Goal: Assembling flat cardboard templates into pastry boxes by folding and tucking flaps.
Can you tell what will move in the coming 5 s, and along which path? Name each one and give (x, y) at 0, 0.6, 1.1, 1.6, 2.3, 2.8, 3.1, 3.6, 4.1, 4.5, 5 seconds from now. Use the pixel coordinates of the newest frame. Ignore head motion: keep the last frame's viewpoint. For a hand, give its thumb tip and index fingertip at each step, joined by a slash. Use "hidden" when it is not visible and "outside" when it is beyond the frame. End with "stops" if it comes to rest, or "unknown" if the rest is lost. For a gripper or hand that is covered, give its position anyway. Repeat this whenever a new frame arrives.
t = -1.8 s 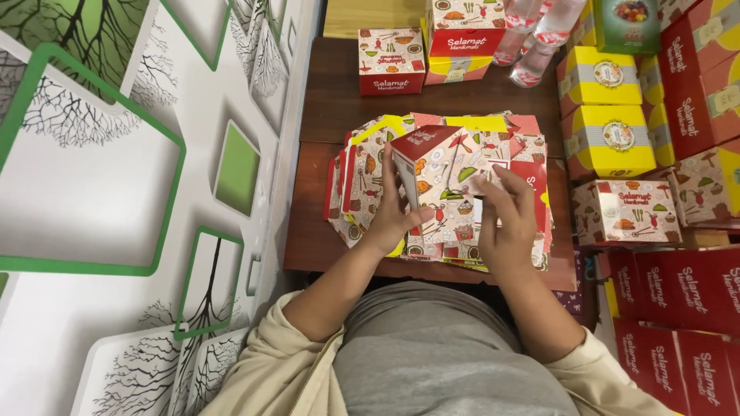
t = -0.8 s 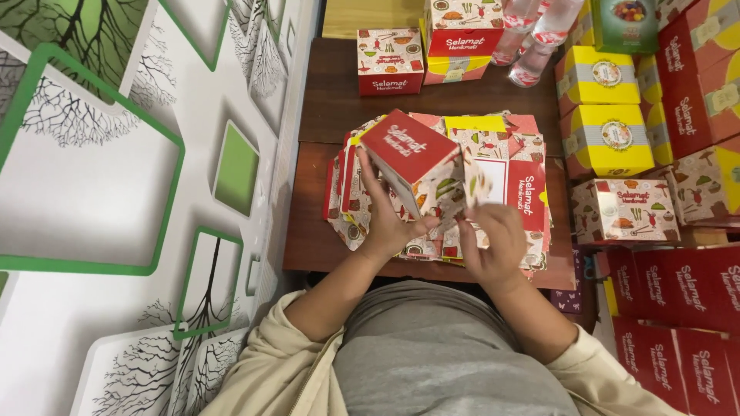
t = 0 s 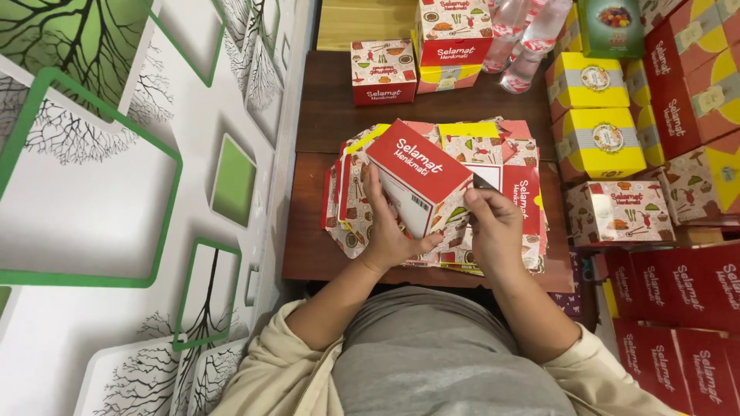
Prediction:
red food-patterned pastry box: (421, 177) (478, 171) (460, 176) (453, 175) (410, 182) (410, 180) (421, 186) (403, 179) (427, 178) stops
left hand: (442, 241)/(370, 164) (437, 210)/(384, 160) (451, 250)/(430, 173) (444, 234)/(433, 178) (431, 214)/(350, 163) (435, 213)/(356, 153) (437, 220)/(365, 158) (425, 207)/(351, 155) (370, 176)/(403, 178) (382, 193)/(382, 166) (408, 215)/(407, 205)
right hand: (470, 191)/(464, 196) (444, 214)/(460, 196) (462, 225)/(466, 228) (471, 219)/(467, 211) (449, 199)/(453, 189) (476, 189)/(481, 179) (473, 192)/(494, 177) (469, 197)/(461, 189) (463, 207)/(467, 180) (456, 200)/(466, 188) (456, 206)/(461, 198)

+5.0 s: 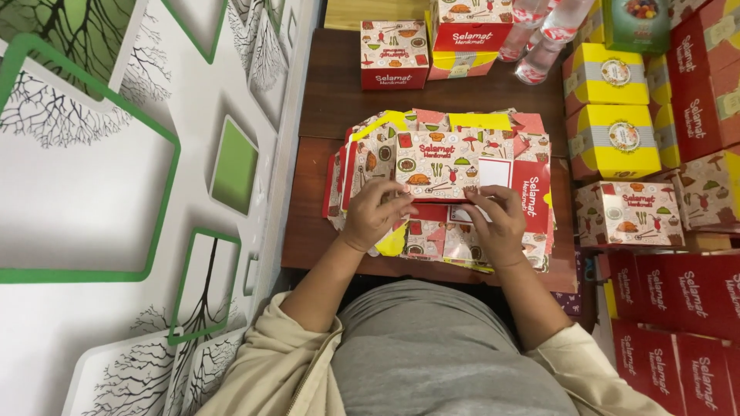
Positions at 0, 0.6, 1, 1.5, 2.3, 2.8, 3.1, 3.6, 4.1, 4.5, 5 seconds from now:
red food-patterned pastry box: (437, 166) (431, 121) (391, 34) (399, 27) (399, 24) (395, 14) (399, 12) (409, 13) stops
red food-patterned box template: (445, 211) (445, 211) (445, 211) (445, 211) (445, 211) (445, 211) (445, 211) (445, 211) (445, 211) (459, 203) (482, 209)
left hand: (414, 208)/(414, 198) (394, 183)/(378, 157) (399, 188)/(395, 159) (397, 187)/(392, 159) (377, 93)/(341, 61) (383, 61)/(360, 42) (379, 61)/(363, 46) (383, 108)/(356, 72) (399, 204)/(357, 146) (401, 207)/(363, 156) (392, 196)/(351, 144)
right hand: (463, 202)/(470, 194) (469, 155)/(470, 158) (425, 54)/(424, 51) (432, 49)/(434, 48) (483, 61)/(499, 47) (492, 56)/(495, 57) (492, 58)/(494, 57) (521, 93)/(529, 83) (503, 204)/(541, 184) (522, 194)/(540, 191) (553, 183)/(558, 176)

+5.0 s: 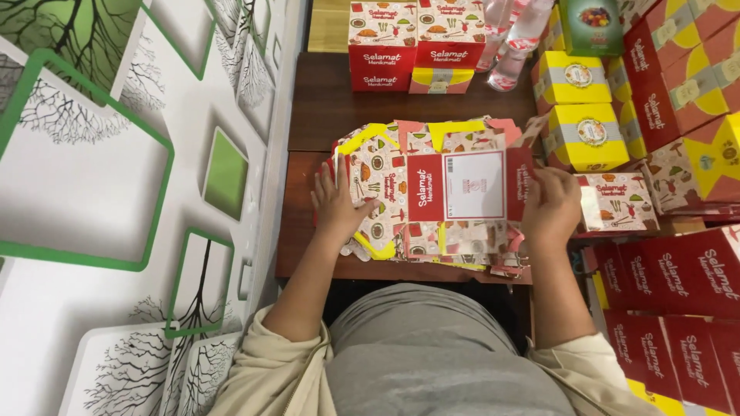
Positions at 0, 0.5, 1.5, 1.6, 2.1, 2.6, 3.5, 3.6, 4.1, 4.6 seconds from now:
red food-patterned box template: (444, 187) (490, 161) (430, 191) (430, 193) (428, 193) (431, 196) (430, 186) (431, 186) (420, 189) (432, 187)
left hand: (379, 203)/(338, 156) (352, 175)/(325, 125) (338, 205)/(365, 186) (344, 196)/(353, 170) (347, 183)/(325, 154) (353, 183)/(338, 171) (372, 185)/(363, 170) (370, 188)/(365, 178) (364, 190)/(359, 170) (410, 187)/(393, 165)
right hand: (532, 182)/(536, 174) (613, 180)/(647, 157) (598, 401)/(583, 401) (575, 356)/(558, 355) (452, 301)/(421, 271) (490, 211)/(518, 196) (516, 201)/(524, 192) (521, 200)/(526, 192) (469, 189)/(462, 178) (477, 180)/(464, 169)

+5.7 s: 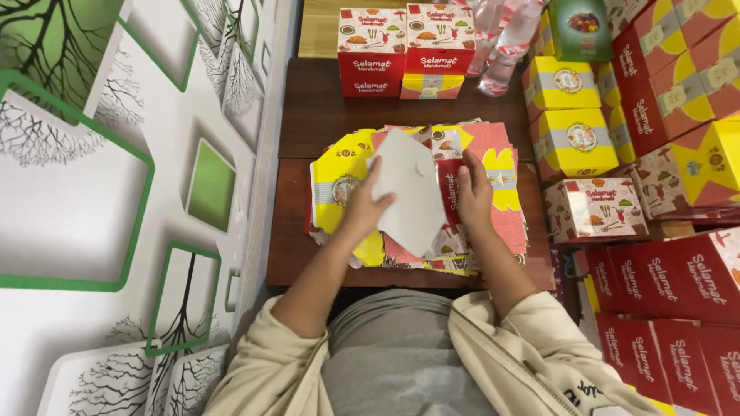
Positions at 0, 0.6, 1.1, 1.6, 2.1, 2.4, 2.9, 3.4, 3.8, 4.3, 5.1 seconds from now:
red food-patterned box template: (421, 193) (406, 198) (409, 195) (401, 202) (395, 189) (390, 191) (391, 184) (390, 182) (394, 182) (396, 191) (392, 191)
left hand: (393, 196)/(377, 157) (381, 258)/(402, 212) (384, 210)/(382, 211) (372, 215)/(365, 222) (370, 201)/(363, 208) (371, 207)/(374, 184) (379, 204)/(379, 182) (404, 210)/(392, 179) (404, 208)/(390, 176) (401, 170)/(376, 140) (389, 182)/(379, 175)
right hand: (464, 168)/(467, 151) (438, 191)/(451, 161) (488, 187)/(484, 168) (491, 256)/(478, 225) (470, 202)/(485, 187) (464, 221)/(451, 199) (438, 204)/(456, 176) (437, 175)/(468, 137) (453, 180)/(462, 171) (421, 199)/(456, 163) (423, 202)/(432, 174)

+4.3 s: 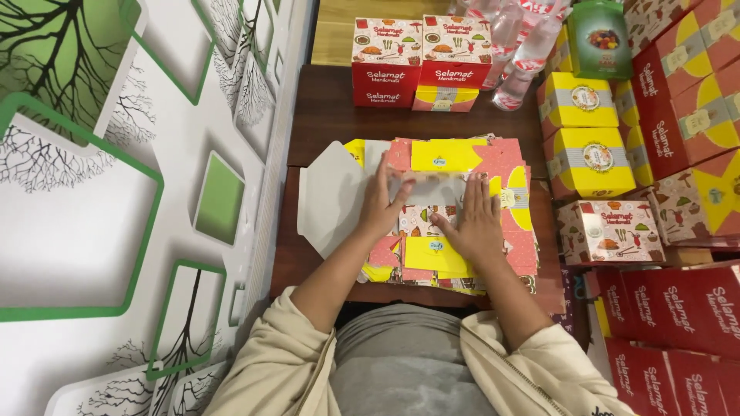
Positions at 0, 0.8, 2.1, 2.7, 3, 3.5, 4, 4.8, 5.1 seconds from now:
left hand: (411, 184)/(386, 153) (398, 196)/(388, 187) (409, 231)/(391, 191) (418, 245)/(424, 206) (419, 238)/(425, 226) (418, 245)/(429, 225) (403, 231)/(413, 208) (400, 224)/(401, 225) (401, 220)/(402, 221)
right hand: (430, 214)/(467, 178) (432, 217)/(442, 188) (431, 217)/(441, 188) (488, 235)/(493, 232) (477, 240)/(475, 241) (447, 240)/(442, 243) (460, 221)/(455, 219) (453, 223)/(455, 220) (453, 223)/(456, 220)

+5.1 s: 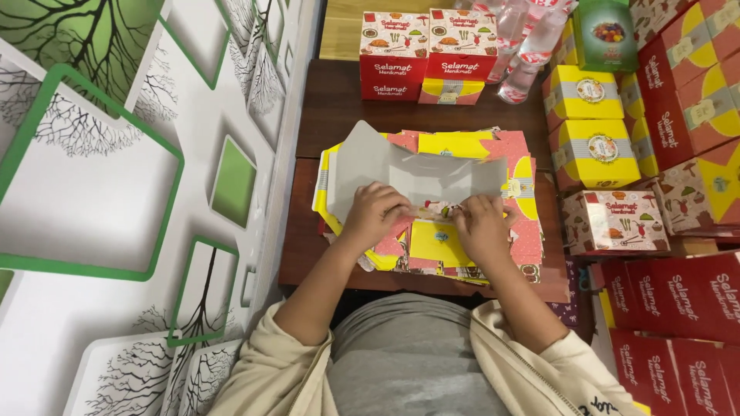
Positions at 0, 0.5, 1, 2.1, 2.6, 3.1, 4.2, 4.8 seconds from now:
red food-patterned box template: (414, 183) (422, 181) (424, 184) (418, 182) (421, 189) (439, 174) stops
left hand: (407, 209)/(408, 210) (429, 213)/(446, 202) (397, 194)/(405, 180) (446, 210)/(446, 174) (453, 218)/(455, 185) (441, 228)/(467, 209) (411, 220)/(426, 208) (404, 207)/(407, 195)
right hand: (459, 214)/(461, 211) (448, 220)/(451, 219) (478, 207)/(483, 196) (459, 229)/(460, 228) (465, 218)/(455, 223) (499, 215)/(485, 205) (463, 216)/(458, 197) (474, 212)/(471, 208)

